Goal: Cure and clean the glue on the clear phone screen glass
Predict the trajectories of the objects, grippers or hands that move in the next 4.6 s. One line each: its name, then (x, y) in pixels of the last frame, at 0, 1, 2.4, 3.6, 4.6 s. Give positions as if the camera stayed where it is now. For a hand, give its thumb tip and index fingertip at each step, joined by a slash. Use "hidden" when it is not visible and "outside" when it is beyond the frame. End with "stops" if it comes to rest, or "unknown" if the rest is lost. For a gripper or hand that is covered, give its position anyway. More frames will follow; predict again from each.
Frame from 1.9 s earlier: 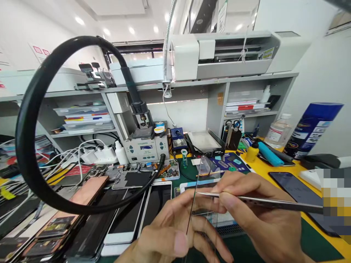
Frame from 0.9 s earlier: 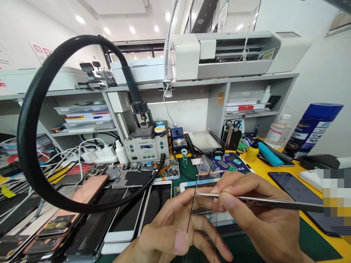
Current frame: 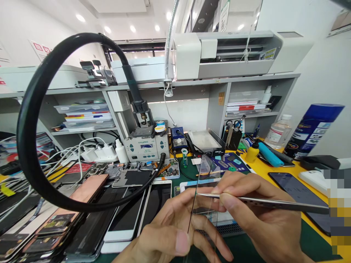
metal tweezers: (260, 201) (258, 195) (239, 200) (243, 202) (245, 200)
left hand: (195, 258)/(224, 195) (202, 253)/(208, 181) (204, 249)/(200, 178) (203, 251)/(200, 176) (205, 262)/(203, 177)
right hand: (222, 193)/(229, 203) (223, 188)/(230, 197) (212, 194)/(217, 202) (213, 198)/(217, 206) (215, 196)/(221, 206)

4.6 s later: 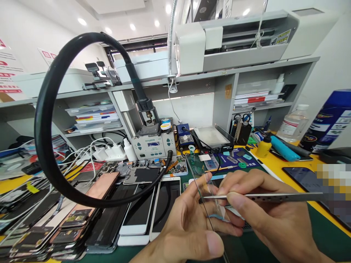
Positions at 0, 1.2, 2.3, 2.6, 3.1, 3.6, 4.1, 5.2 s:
clear phone screen glass: (214, 212) (216, 213) (217, 214) (215, 213) (212, 210) (211, 210) (187, 181) (180, 176)
metal tweezers: (263, 197) (262, 194) (263, 197) (264, 198) (279, 196) (279, 198) (298, 166) (263, 195)
left hand: (223, 260)/(214, 173) outside/(233, 188) (217, 262)/(231, 186) (208, 252)/(230, 186) (195, 238)/(229, 187) (192, 236)/(227, 188) (178, 189)/(198, 162) (174, 174)/(194, 164)
right hand: (229, 193)/(236, 203) (226, 188)/(233, 203) (228, 197)/(234, 207) (234, 197)/(241, 207) (241, 190)/(247, 199) (243, 191)/(246, 189) (260, 155)/(254, 161) (247, 197)/(241, 180)

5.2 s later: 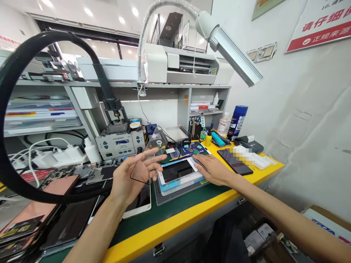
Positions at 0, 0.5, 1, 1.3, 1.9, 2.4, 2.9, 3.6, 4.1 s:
clear phone screen glass: (148, 157) (157, 158) (164, 168) (162, 179) hidden hidden hidden hidden (73, 196)
black UV flashlight with lanyard: hidden hidden hidden hidden hidden hidden outside hidden (301, 125)
left hand: (144, 154)/(159, 149) (147, 155)/(165, 156) (154, 164)/(173, 169) (147, 175)/(156, 170) unknown
right hand: (195, 169)/(192, 160) (198, 162)/(196, 147) (188, 163)/(187, 163) (189, 165)/(188, 168) (54, 181)/(77, 164) outside outside unknown

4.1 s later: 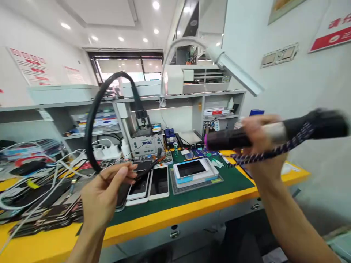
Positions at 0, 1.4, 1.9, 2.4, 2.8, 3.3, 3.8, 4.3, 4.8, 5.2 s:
clear phone screen glass: (127, 172) (187, 152) (188, 158) (188, 158) (189, 159) stops
black UV flashlight with lanyard: (277, 132) (221, 125) (211, 125) (201, 125) (191, 122) (188, 124) stops
left hand: (129, 169)/(130, 166) (183, 154)/(185, 154) (184, 157)/(186, 157) stops
right hand: (241, 122)/(241, 126) (206, 135)/(210, 124) unknown

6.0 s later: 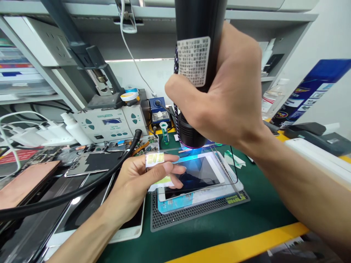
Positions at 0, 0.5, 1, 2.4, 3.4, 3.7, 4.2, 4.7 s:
clear phone screen glass: (191, 169) (188, 165) (186, 162) (180, 175) (176, 186) (175, 186) (188, 169) (191, 171)
black UV flashlight with lanyard: (196, 66) (199, 61) (202, 58) (222, 27) hidden hidden hidden (219, 41)
left hand: (175, 163)/(179, 163) (177, 165)/(180, 161) (177, 166)/(180, 165) (164, 178)/(187, 172) (163, 199)/(180, 183) (164, 193)/(180, 181) (179, 172)/(183, 165) (179, 173)/(183, 165)
right hand: (167, 78)/(209, 77) (170, 73)/(211, 76) (175, 72)/(214, 78) (181, 58)/(203, 79) unknown

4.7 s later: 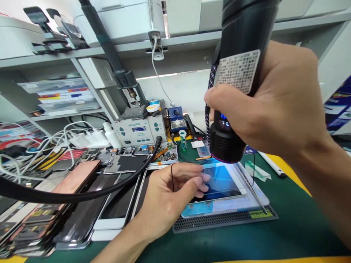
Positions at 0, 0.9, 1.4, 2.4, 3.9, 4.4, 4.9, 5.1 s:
clear phone screen glass: (213, 178) (217, 185) (216, 186) (218, 187) (224, 190) stops
black UV flashlight with lanyard: (240, 76) (252, 76) (251, 80) (243, 88) (241, 93) (239, 94) (236, 94) (234, 93)
left hand: (202, 179)/(204, 172) (201, 178)/(203, 170) (205, 180)/(204, 173) (205, 180)/(206, 179) (201, 173)/(208, 173) stops
right hand: (210, 92)/(223, 97) (207, 87)/(261, 97) (215, 87)/(226, 118) (206, 97)/(242, 111) (211, 107)/(225, 114) (207, 108)/(253, 122) (203, 108)/(244, 120) (202, 106)/(232, 118)

